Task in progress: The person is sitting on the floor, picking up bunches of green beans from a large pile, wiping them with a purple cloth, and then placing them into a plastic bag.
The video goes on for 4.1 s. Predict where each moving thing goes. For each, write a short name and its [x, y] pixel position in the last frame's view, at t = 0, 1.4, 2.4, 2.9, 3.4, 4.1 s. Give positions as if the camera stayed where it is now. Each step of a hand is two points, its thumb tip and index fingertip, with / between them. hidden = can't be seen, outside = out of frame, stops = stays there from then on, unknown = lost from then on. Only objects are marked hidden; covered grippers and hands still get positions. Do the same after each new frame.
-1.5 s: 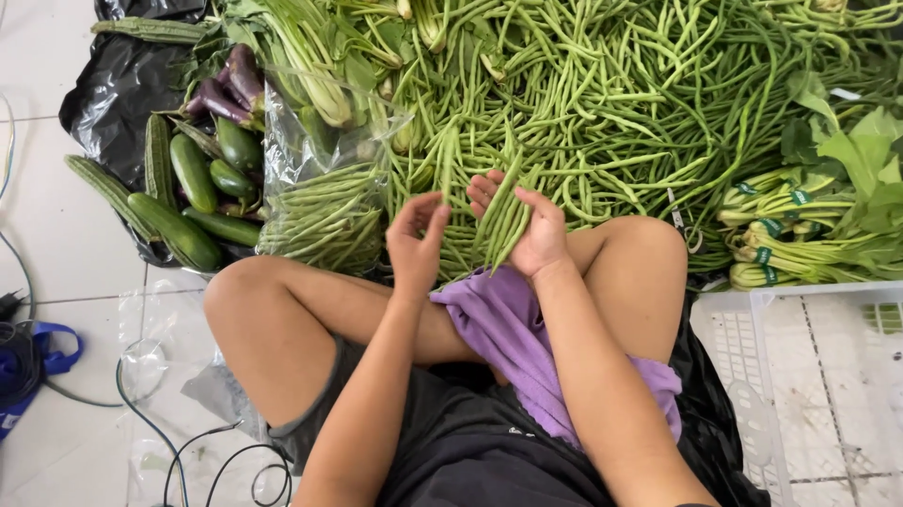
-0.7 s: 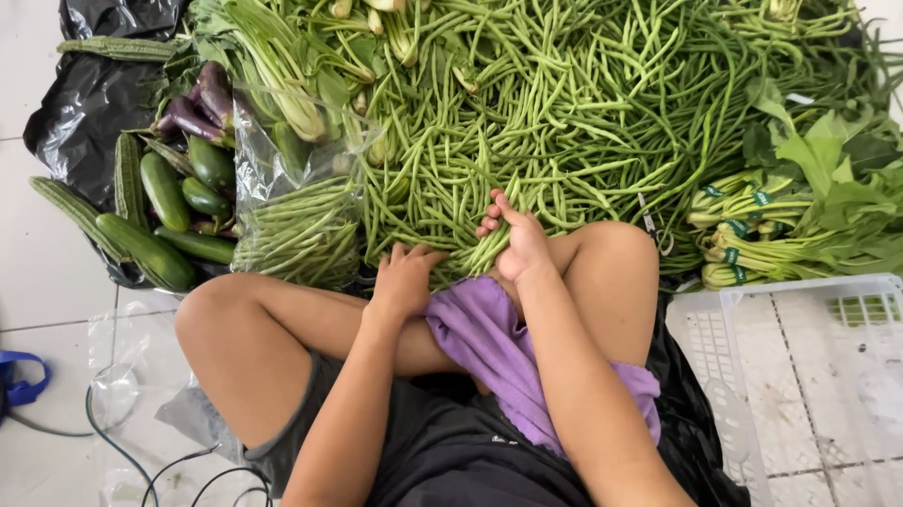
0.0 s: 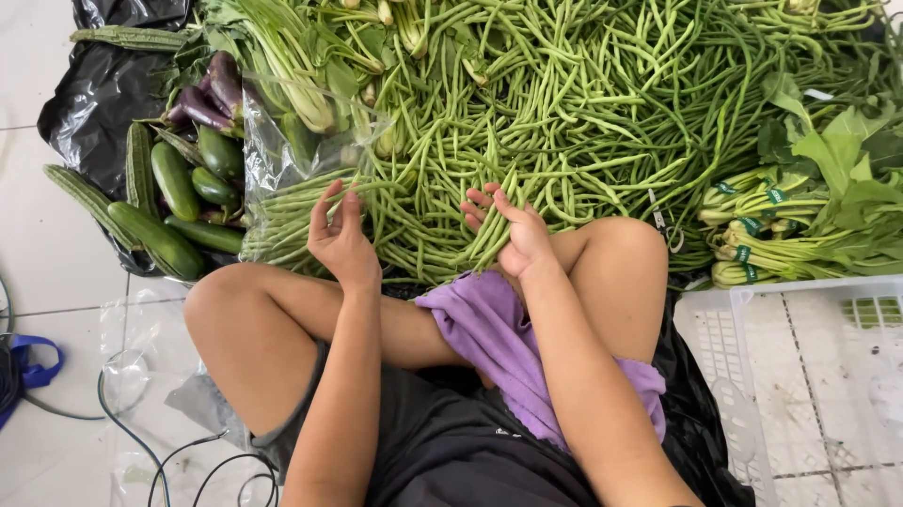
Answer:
bunch of green beans: [495, 225] [509, 227] [487, 220] [500, 230] [500, 223] [470, 226]
left hand: [351, 193]/[340, 183] [403, 220]/[396, 202] [470, 233]/[478, 218] [435, 260]/[425, 239] [443, 262]/[429, 255] [442, 222]/[448, 231]
right hand: [501, 191]/[490, 188] [555, 180]/[494, 200] [477, 196]/[475, 206] [492, 202]/[487, 194] [512, 182]/[508, 175] [466, 199]/[463, 190]

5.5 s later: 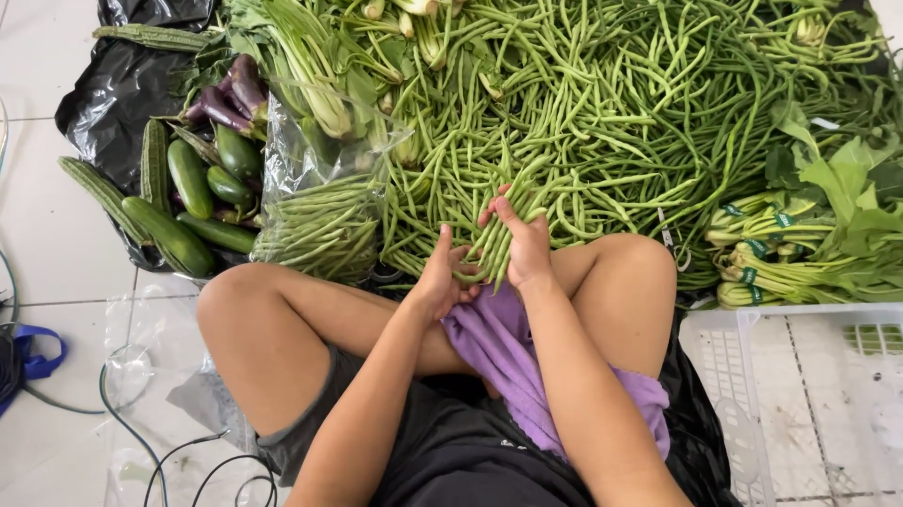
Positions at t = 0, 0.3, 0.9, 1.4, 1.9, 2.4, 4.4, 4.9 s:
bunch of green beans: [505, 225] [493, 228] [485, 231] [491, 260] [488, 260] [460, 249] [452, 226] [446, 234]
left hand: [442, 224]/[484, 253] [428, 230]/[466, 245] [456, 224]/[482, 217] [497, 284]/[497, 260] [498, 281]/[503, 268] [491, 243]/[489, 240] [467, 218]/[469, 232] [464, 224]/[462, 237]
right hand: [499, 199]/[502, 190] [481, 207]/[478, 203] [458, 226]/[465, 218] [463, 254]/[472, 247] [463, 250]/[466, 246] [491, 215]/[486, 245] unknown

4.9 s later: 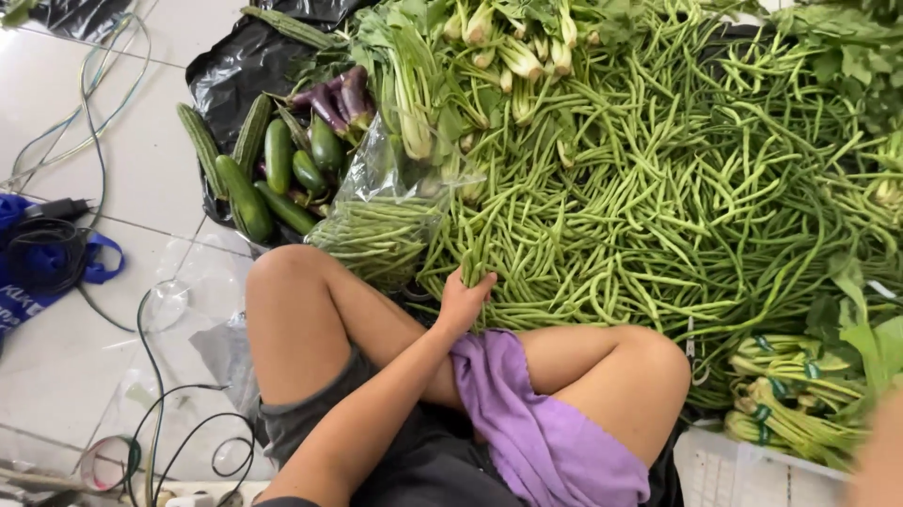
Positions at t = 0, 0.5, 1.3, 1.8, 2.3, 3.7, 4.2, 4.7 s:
bunch of green beans: [473, 275] [484, 270] [453, 255] [490, 270] [476, 261] [479, 283] [477, 282] [475, 262]
purple cloth: [536, 420] [536, 420] [536, 420] [536, 420] [536, 420] [568, 320] [585, 313] [558, 341]
left hand: [491, 270]/[487, 282] [499, 275]/[497, 281] [471, 239]/[473, 268] [518, 261]/[513, 252] [503, 254]/[501, 253] [464, 244]/[493, 257] [447, 240]/[495, 260] [497, 252]/[499, 250]

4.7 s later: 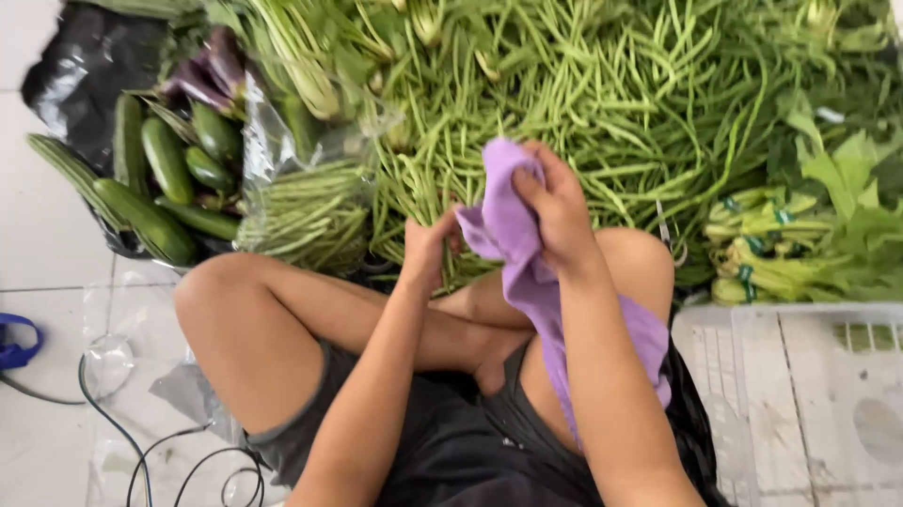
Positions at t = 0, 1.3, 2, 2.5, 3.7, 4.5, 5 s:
bunch of green beans: [430, 218] [461, 235] [420, 224] [438, 241] [443, 236] stops
purple cloth: [536, 275] [587, 319] [515, 287] [525, 295] [525, 294] [544, 294] [542, 293]
left hand: [450, 202]/[452, 199] [487, 246]/[477, 255] [446, 207]/[442, 217] [467, 237]/[453, 240] [466, 226]/[464, 234] [466, 235]/[468, 234] [463, 242]/[467, 238]
right hand: [510, 178]/[511, 157] [483, 203]/[480, 203] [500, 222]/[491, 191] [508, 209]/[521, 178] [532, 186]/[519, 194] [558, 178]/[541, 182] [536, 192]/[544, 183]

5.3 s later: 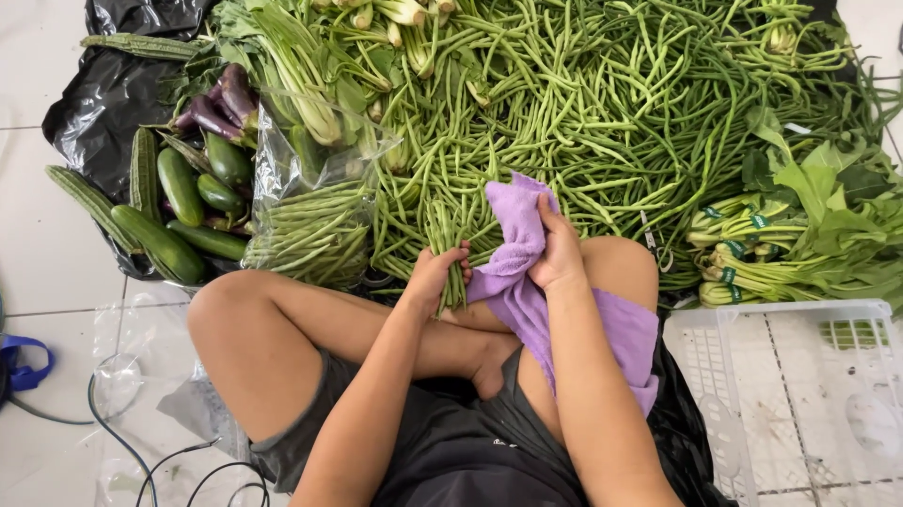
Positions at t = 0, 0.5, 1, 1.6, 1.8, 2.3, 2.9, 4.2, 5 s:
bunch of green beans: [447, 253] [437, 235] [426, 236] [413, 236] [411, 235] [417, 231] [423, 221] [436, 221] [403, 218]
purple cloth: [539, 293] [554, 295] [558, 309] [555, 309] [548, 277] [565, 309] [566, 316] [572, 312] [561, 291]
left hand: [465, 252]/[467, 249] [408, 211]/[455, 219] [417, 215]/[441, 221] [396, 217]/[414, 218] [401, 216]/[418, 217] [425, 222]/[432, 218] [440, 219]/[447, 206] [458, 227]/[464, 225] [428, 216]/[436, 220]
right hand: [541, 197]/[531, 201] [513, 244]/[497, 234] [427, 280]/[432, 283] [523, 254]/[491, 240] [593, 238]/[553, 204] [493, 234]/[497, 207] [452, 256]/[449, 214] [457, 255]/[450, 247] [435, 233]/[435, 249]

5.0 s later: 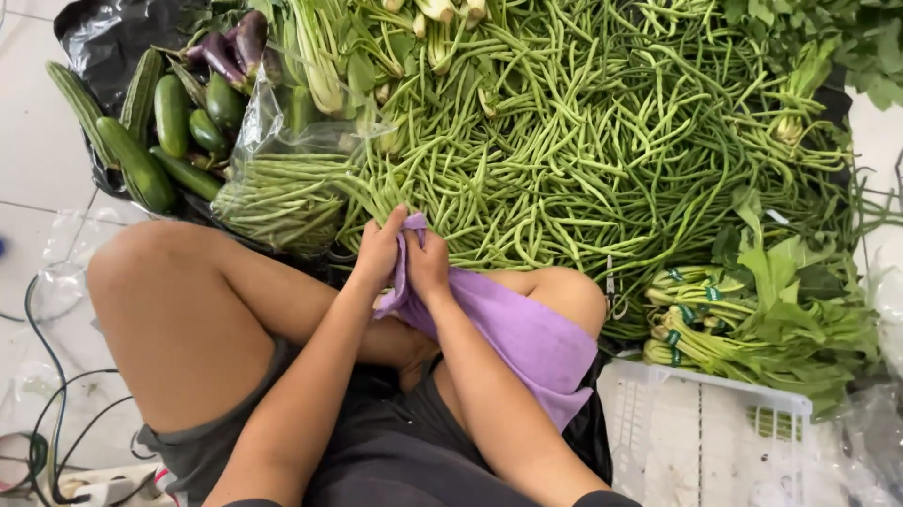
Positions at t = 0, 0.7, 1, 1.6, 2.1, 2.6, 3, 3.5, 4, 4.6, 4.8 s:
bunch of green beans: [381, 204] [401, 197] [418, 203] [438, 170] [440, 203] [434, 204] [446, 198] [391, 167] [435, 200] [446, 235] [456, 239]
purple cloth: [508, 321] [507, 323] [514, 352] [513, 374] [531, 372] [530, 365] [526, 366] [532, 355] [525, 341] [527, 341] [525, 351]
left hand: [404, 210]/[412, 216] [423, 207]/[429, 203] [436, 215]/[439, 208] [457, 179]/[463, 196] [462, 210]/[468, 213] [454, 217]/[458, 217] [461, 225]/[466, 214] [409, 162]/[411, 164] [450, 204]/[449, 230] [449, 253]/[464, 254] [446, 269]/[460, 264]
right hand: [406, 229]/[402, 244] [429, 225]/[417, 242] [441, 228]/[423, 250] [440, 234]/[440, 222] [436, 245]/[434, 244] [419, 263]/[426, 250] [440, 249]/[439, 242] [453, 264]/[458, 252] [509, 242]/[497, 224] [490, 242]/[473, 246] [465, 247]/[467, 235]

